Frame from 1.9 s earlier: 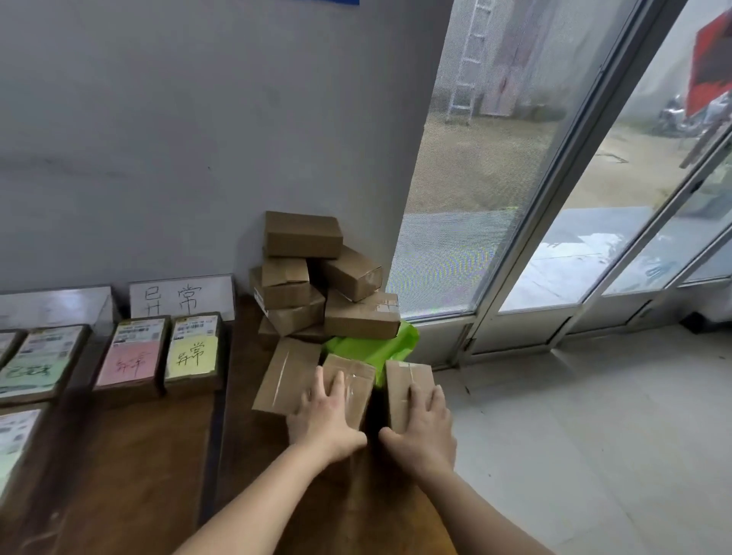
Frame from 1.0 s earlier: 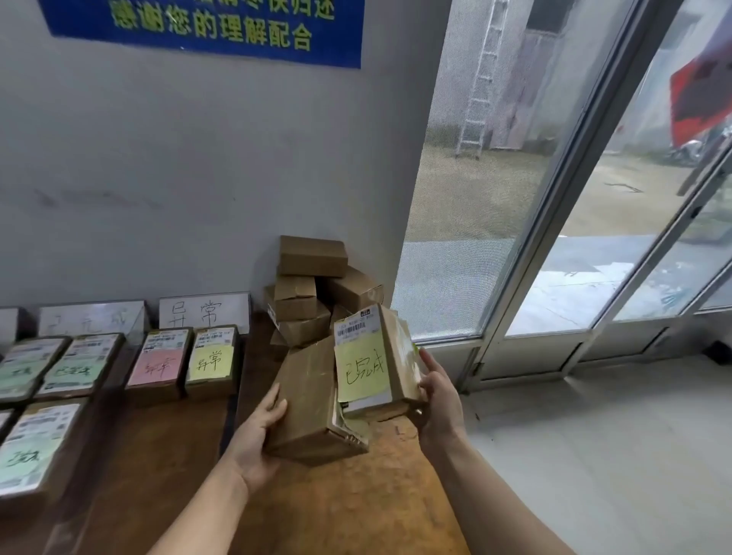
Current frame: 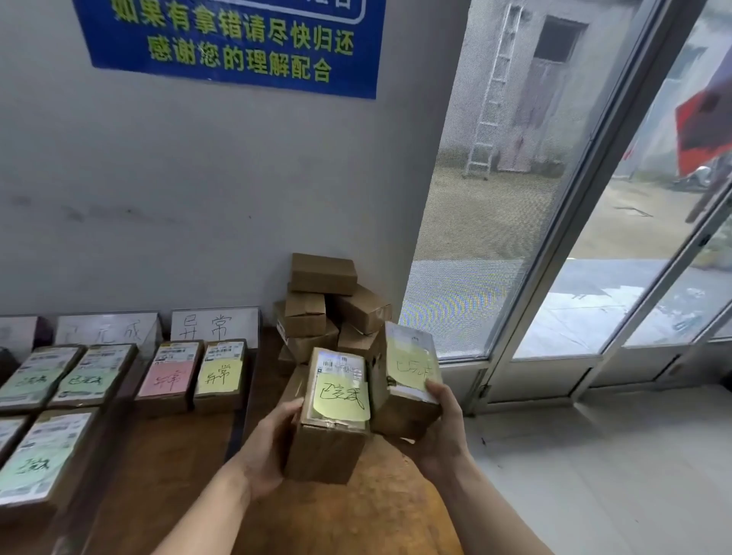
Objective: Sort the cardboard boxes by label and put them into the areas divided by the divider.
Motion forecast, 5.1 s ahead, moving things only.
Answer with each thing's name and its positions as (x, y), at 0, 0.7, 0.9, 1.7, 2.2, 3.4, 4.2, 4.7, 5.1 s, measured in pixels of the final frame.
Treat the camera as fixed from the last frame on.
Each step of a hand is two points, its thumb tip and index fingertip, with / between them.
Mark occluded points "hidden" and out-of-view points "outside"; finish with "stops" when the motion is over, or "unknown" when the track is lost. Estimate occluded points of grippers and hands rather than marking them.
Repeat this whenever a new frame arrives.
tall cardboard box with yellow 已完成 note: (332, 414) (237, 435) (180, 469) outside outside outside outside outside outside
cardboard box with yellow 已完成 note: (406, 378) (321, 393) (276, 407) outside outside outside outside outside outside
left hand: (315, 397)/(335, 403) (210, 460)/(237, 437) (157, 527)/(178, 468) outside outside outside outside outside (88, 448)/(111, 404)
right hand: (416, 386)/(400, 393) (334, 413)/(331, 391) (281, 434)/(300, 398) outside outside outside outside outside/(48, 486) (200, 475)/(234, 436)

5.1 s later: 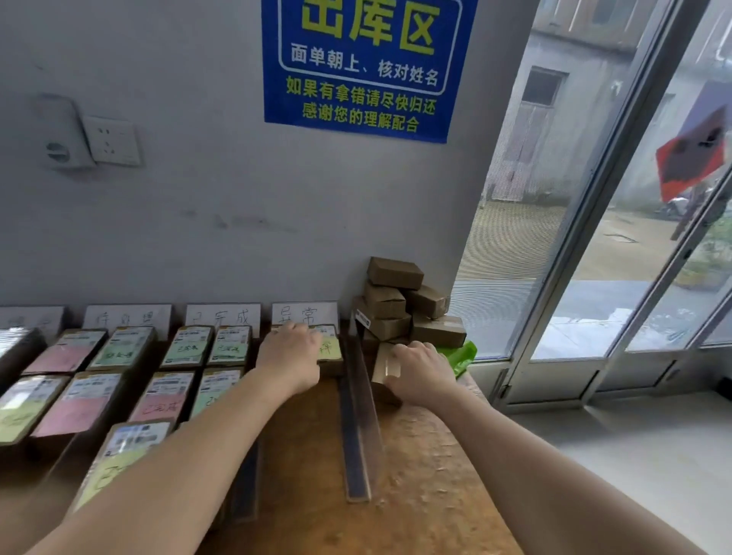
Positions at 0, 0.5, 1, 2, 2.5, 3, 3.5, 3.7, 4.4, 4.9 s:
cardboard box with pink 待处理 note: (384, 301) (384, 301) (384, 301) (383, 302) (375, 277) (376, 263) (337, 285) (298, 288) (131, 369) (174, 371)
cardboard box with green 处理中 note: (395, 272) (395, 272) (395, 272) (392, 273) (408, 247) (400, 251) (381, 263) (362, 269) (220, 349) (238, 369)
left hand: (314, 358)/(316, 335) (373, 310)/(371, 298) (393, 298)/(384, 289) (405, 302)/(367, 286) (367, 278)/(374, 280) (396, 257)/(369, 271) (353, 296)/(334, 296) (304, 299)/(292, 297) (122, 387)/(105, 374) (160, 389)/(151, 380)
right hand: (385, 375)/(394, 358) (431, 332)/(437, 318) (424, 299)/(426, 288) (404, 289)/(400, 267) (406, 261)/(424, 246) (409, 262)/(415, 250) (385, 279)/(399, 268) (369, 279)/(382, 253) (235, 314)/(260, 300) (239, 312)/(261, 321)

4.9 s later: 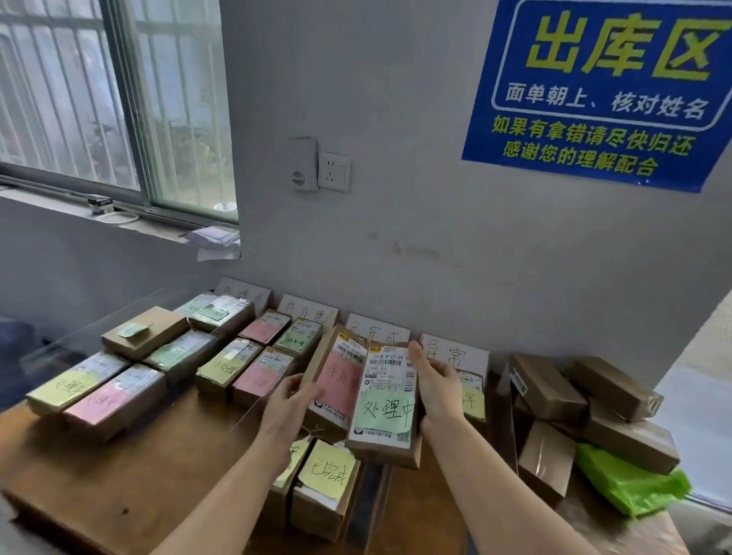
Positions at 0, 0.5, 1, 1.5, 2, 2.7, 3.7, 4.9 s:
cardboard box with pink 待处理 note: (336, 380) (278, 377) (171, 356) (171, 353) (184, 414) (185, 413) hidden hidden
cardboard box with green 处理中 note: (388, 400) (327, 388) (201, 366) (203, 341) (204, 352) (200, 370) (174, 334) (153, 260)
left hand: (324, 394)/(318, 381) (269, 392)/(267, 387) (152, 371)/(159, 370) (152, 363)/(163, 362) (163, 412)/(170, 410) (190, 432)/(162, 400) (187, 355)/(188, 343) (170, 285)/(175, 284)
right hand: (403, 346)/(419, 359) (335, 363)/(351, 366) (223, 346)/(242, 350) (218, 344)/(255, 340) (227, 358)/(265, 359) (224, 378)/(256, 378) (208, 345)/(235, 343) (184, 288)/(191, 286)

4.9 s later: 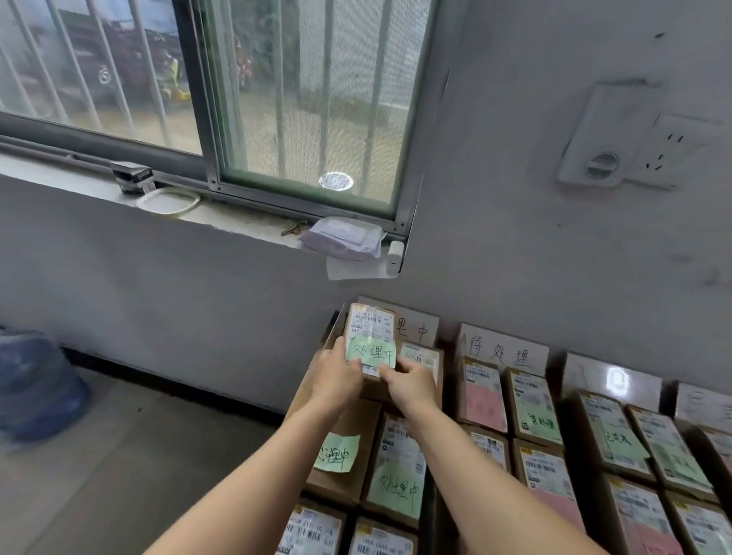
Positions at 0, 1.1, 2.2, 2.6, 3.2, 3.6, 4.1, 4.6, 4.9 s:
left hand: (355, 355)/(355, 347) (353, 368)/(357, 353) outside outside outside outside outside outside outside
right hand: (386, 361)/(383, 350) (404, 378)/(411, 358) outside outside outside outside outside outside outside

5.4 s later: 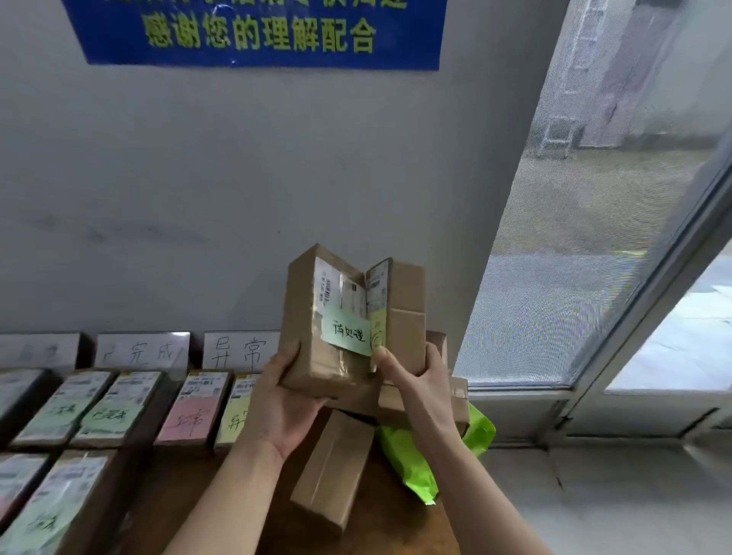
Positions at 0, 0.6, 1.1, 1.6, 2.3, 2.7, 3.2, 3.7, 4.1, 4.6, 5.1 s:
wide cardboard box with green 待处理 note: (326, 324) (270, 359) (86, 450) outside outside outside outside outside outside outside outside
cardboard box with yellow 异常 note: (396, 315) (362, 341) (211, 417) (127, 493) (160, 521) (163, 514) stops
left hand: (306, 337)/(325, 325) (246, 392)/(240, 352) outside/(44, 449) outside outside outside outside outside outside outside outside
right hand: (368, 362)/(393, 350) (358, 396)/(365, 363) (202, 479)/(248, 438) (110, 540)/(166, 516) (156, 553)/(184, 547) (154, 533)/(207, 523) outside outside outside outside outside

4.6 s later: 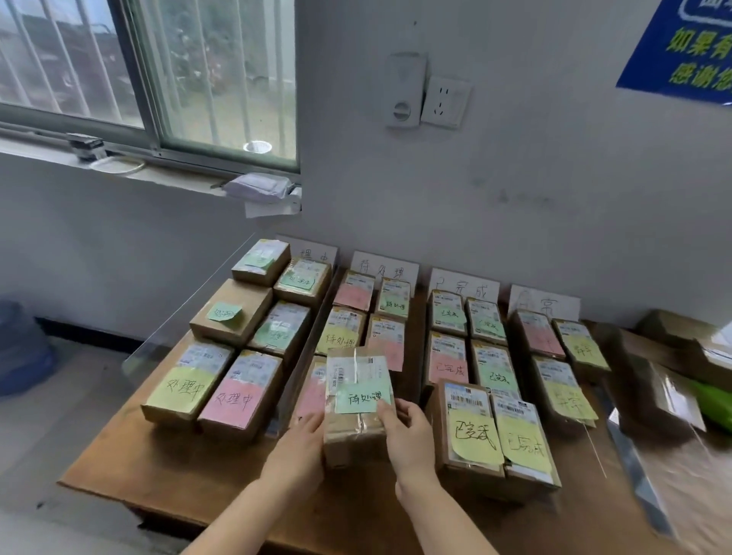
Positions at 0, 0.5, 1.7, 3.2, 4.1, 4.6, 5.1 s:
wide cardboard box with green 待处理 note: (358, 404) (370, 413) (377, 415) hidden hidden hidden hidden
narrow cardboard box with pink note: (669, 398) (669, 398) (669, 398) (669, 398) (669, 398) (678, 396) outside
taped cardboard box with green note: (711, 360) (711, 360) (711, 360) (711, 360) (711, 360) (701, 373) outside
left hand: (331, 453)/(347, 405) (318, 440)/(332, 403) (358, 450)/(357, 413) outside/(714, 358) (722, 414)/(678, 373) (708, 413)/(661, 368) outside
right hand: (381, 399)/(387, 394) (392, 417)/(398, 414) (384, 451)/(395, 424) outside outside outside outside

